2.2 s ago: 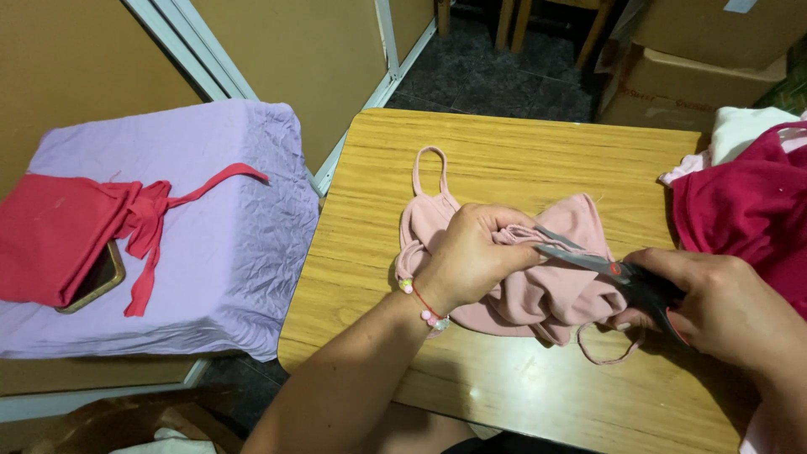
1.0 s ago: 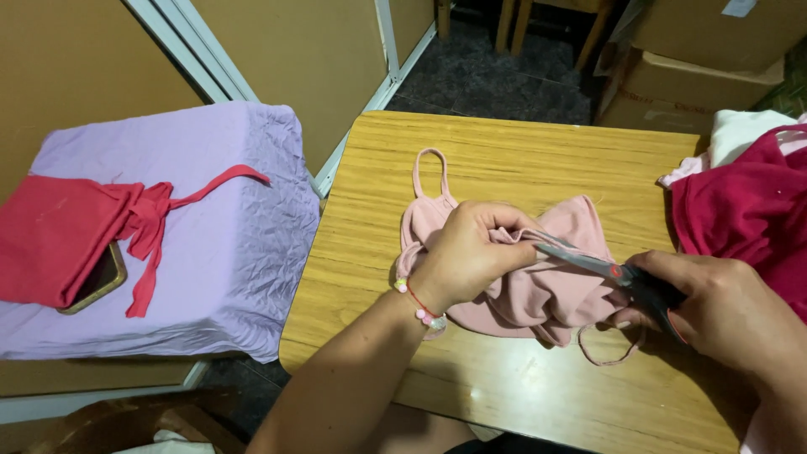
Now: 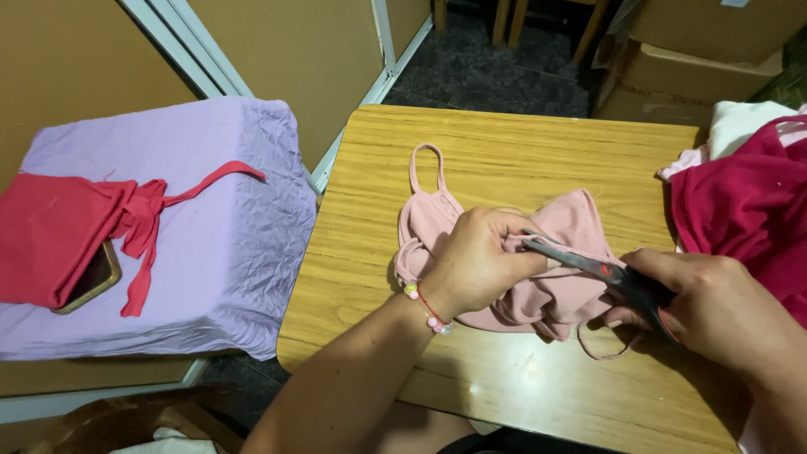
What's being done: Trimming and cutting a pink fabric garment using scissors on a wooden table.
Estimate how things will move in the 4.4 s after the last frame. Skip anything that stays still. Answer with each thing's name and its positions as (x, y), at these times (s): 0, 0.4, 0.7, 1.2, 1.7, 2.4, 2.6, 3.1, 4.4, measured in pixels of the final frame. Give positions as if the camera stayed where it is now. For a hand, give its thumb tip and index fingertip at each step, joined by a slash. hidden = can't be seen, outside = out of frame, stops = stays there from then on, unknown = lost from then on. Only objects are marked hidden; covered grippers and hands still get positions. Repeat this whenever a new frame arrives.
pale pink strappy top: (545, 285) (543, 283) (543, 284) (546, 288) (548, 288) (531, 266) (535, 273) (538, 272) (511, 263)
black-handled scissors: (605, 270) (606, 269) (605, 270) (600, 274) (599, 272) (644, 254) (647, 252) (662, 249) (632, 248)
left hand: (536, 259)/(545, 260) (539, 254)/(550, 252) (536, 257)/(550, 258) (543, 266)/(545, 268) (542, 267)/(548, 270) (501, 230)/(519, 237) (512, 258)/(534, 263) (499, 231)/(500, 229) (452, 223)/(467, 223)
right hand: (610, 325)/(624, 292) (611, 328)/(611, 271) (611, 325)/(617, 279) (603, 327)/(613, 277) (603, 327)/(615, 284) (631, 308)/(648, 260) (630, 306)/(653, 259) (640, 307)/(659, 250) (639, 316)/(644, 269)

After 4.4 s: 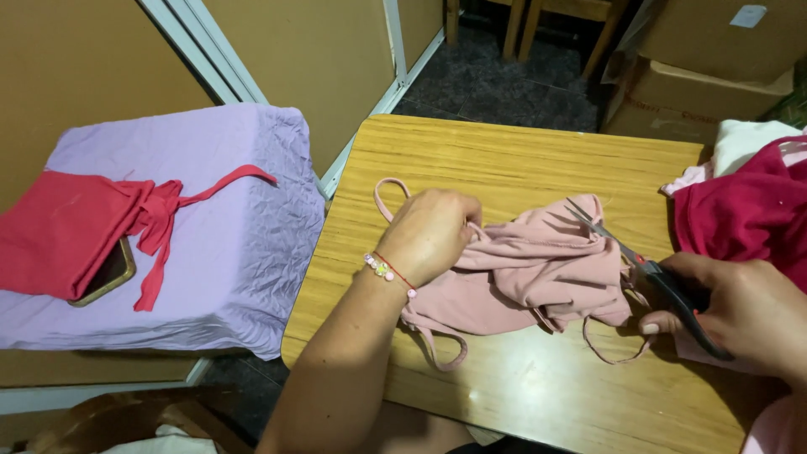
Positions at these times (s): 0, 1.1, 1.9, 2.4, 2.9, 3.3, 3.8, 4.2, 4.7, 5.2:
pale pink strappy top: (517, 270) (533, 266) (533, 266) (545, 281) (540, 292) (543, 292) (547, 296) (521, 275) stops
black-handled scissors: (638, 260) hidden (608, 176) (634, 204) (621, 213) (619, 217) (613, 222) (608, 258) (606, 269) (601, 268)
left hand: (460, 229)/(474, 229) (505, 215)/(515, 207) (509, 192)/(523, 189) (546, 251)/(556, 245) (568, 260)/(558, 247) (564, 264)/(566, 265) (566, 271)/(561, 268) (521, 212)/(526, 212) (515, 206)/(518, 208) (519, 209)/(523, 216)

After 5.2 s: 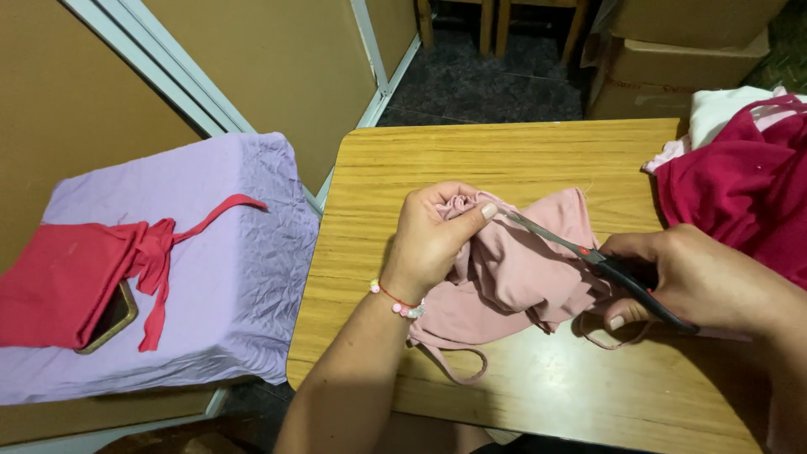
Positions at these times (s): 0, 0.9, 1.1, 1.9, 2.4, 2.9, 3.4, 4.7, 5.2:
black-handled scissors: (586, 252) (565, 249) (565, 248) (579, 243) (572, 247) (582, 241) (574, 246) stops
left hand: (493, 206)/(499, 212) (523, 236)/(530, 235) (520, 236)/(530, 234) (498, 220)/(502, 221) (504, 238)/(516, 235) (505, 224)/(496, 224) (500, 239)/(493, 245) (507, 227)/(517, 227) (515, 245)/(488, 250)
right hand: (600, 327)/(600, 289) (574, 320)/(582, 268) (571, 320)/(582, 267) (592, 300)/(601, 268) (585, 308)/(595, 262) (598, 303)/(600, 261) (589, 300)/(600, 265) (595, 315)/(602, 275) (588, 317)/(591, 265)

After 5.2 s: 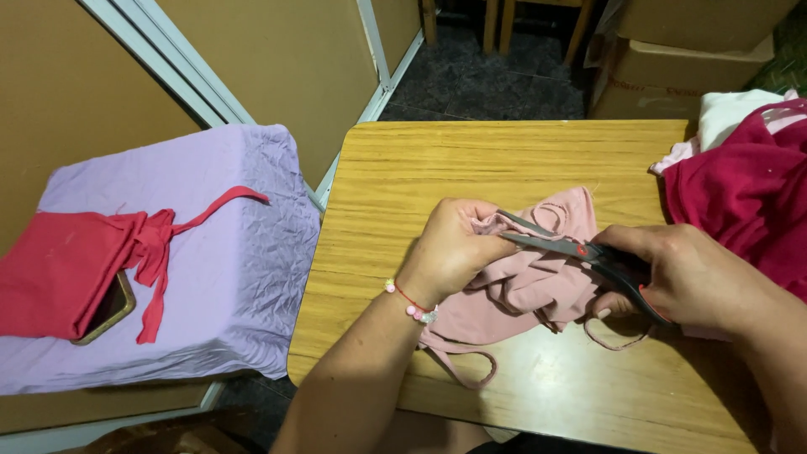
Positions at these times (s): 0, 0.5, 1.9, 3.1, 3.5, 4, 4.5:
left hand: (522, 244)/(495, 248) (507, 222)/(514, 222) (520, 224)/(514, 223) (527, 234)/(518, 236) (511, 231)/(511, 233) (514, 240)/(519, 241) (504, 238)/(509, 238)
right hand: (592, 318)/(596, 265) (607, 305)/(617, 268) (598, 315)/(600, 282) (592, 313)/(598, 265) (601, 305)/(616, 270) (591, 316)/(597, 266) (594, 305)/(615, 276)

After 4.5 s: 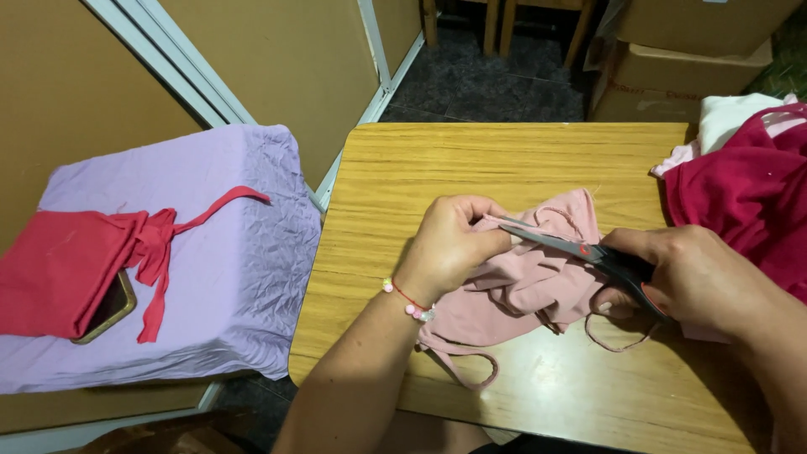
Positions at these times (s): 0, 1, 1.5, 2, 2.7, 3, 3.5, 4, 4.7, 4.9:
pale pink strappy top: (514, 275) (511, 272) (511, 274) (517, 275) (524, 278) (524, 279) (527, 280) (525, 275) (579, 279) (550, 280)
black-handled scissors: (585, 250) (590, 244) (589, 244) (585, 248) (581, 254) (579, 253) (571, 255) (602, 223) (634, 187) (583, 215)
left hand: (505, 239)/(510, 239) (506, 219)/(504, 222) (507, 226)/(509, 229) (513, 232)/(516, 237) (527, 249)/(536, 245) (526, 251)/(538, 243) (529, 256)/(533, 251) (520, 232)/(519, 232) (570, 288)/(575, 272) (561, 255)/(564, 259)
right hand: (594, 306)/(615, 278) (601, 302)/(614, 265) (599, 308)/(612, 268) (595, 305)/(612, 271) (587, 305)/(596, 260) (581, 311)/(591, 262) (571, 310)/(583, 258) (596, 272)/(607, 221) (631, 268)/(623, 223) (607, 281)/(592, 240)

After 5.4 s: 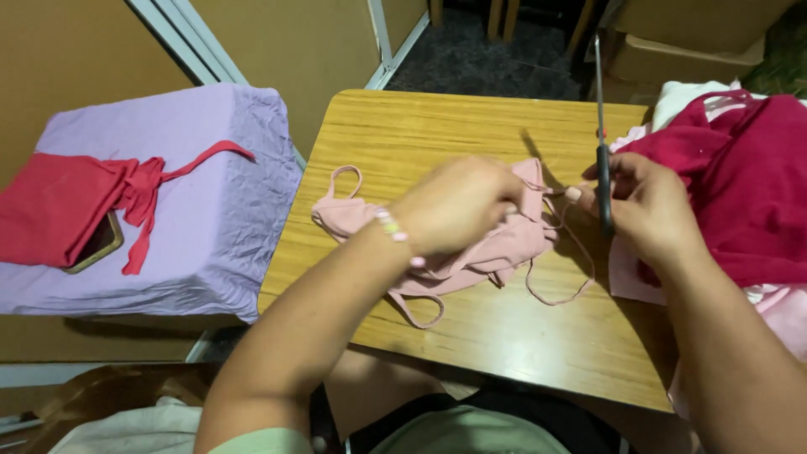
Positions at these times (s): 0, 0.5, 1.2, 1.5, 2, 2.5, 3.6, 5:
pale pink strappy top: (479, 255) (463, 255) (466, 255) (464, 250) (448, 228) (429, 224) (443, 239) (449, 233)
black-handled scissors: (601, 139) (550, 172) (601, 146) (606, 148) (550, 196) (511, 226) (506, 214) outside
left hand: (504, 204)/(506, 210) (519, 210)/(517, 203) (547, 214)/(543, 211) (544, 206)/(539, 215) (457, 141)/(464, 149) (450, 147)/(439, 166) (485, 169)/(472, 187) (475, 170)/(477, 179)
right hand: (570, 199)/(584, 182) (532, 241)/(540, 202) (559, 220)/(567, 181) (560, 215)/(577, 172) (567, 270)/(532, 250) (542, 292)/(511, 277) (522, 278)/(495, 262) (773, 250)/outside

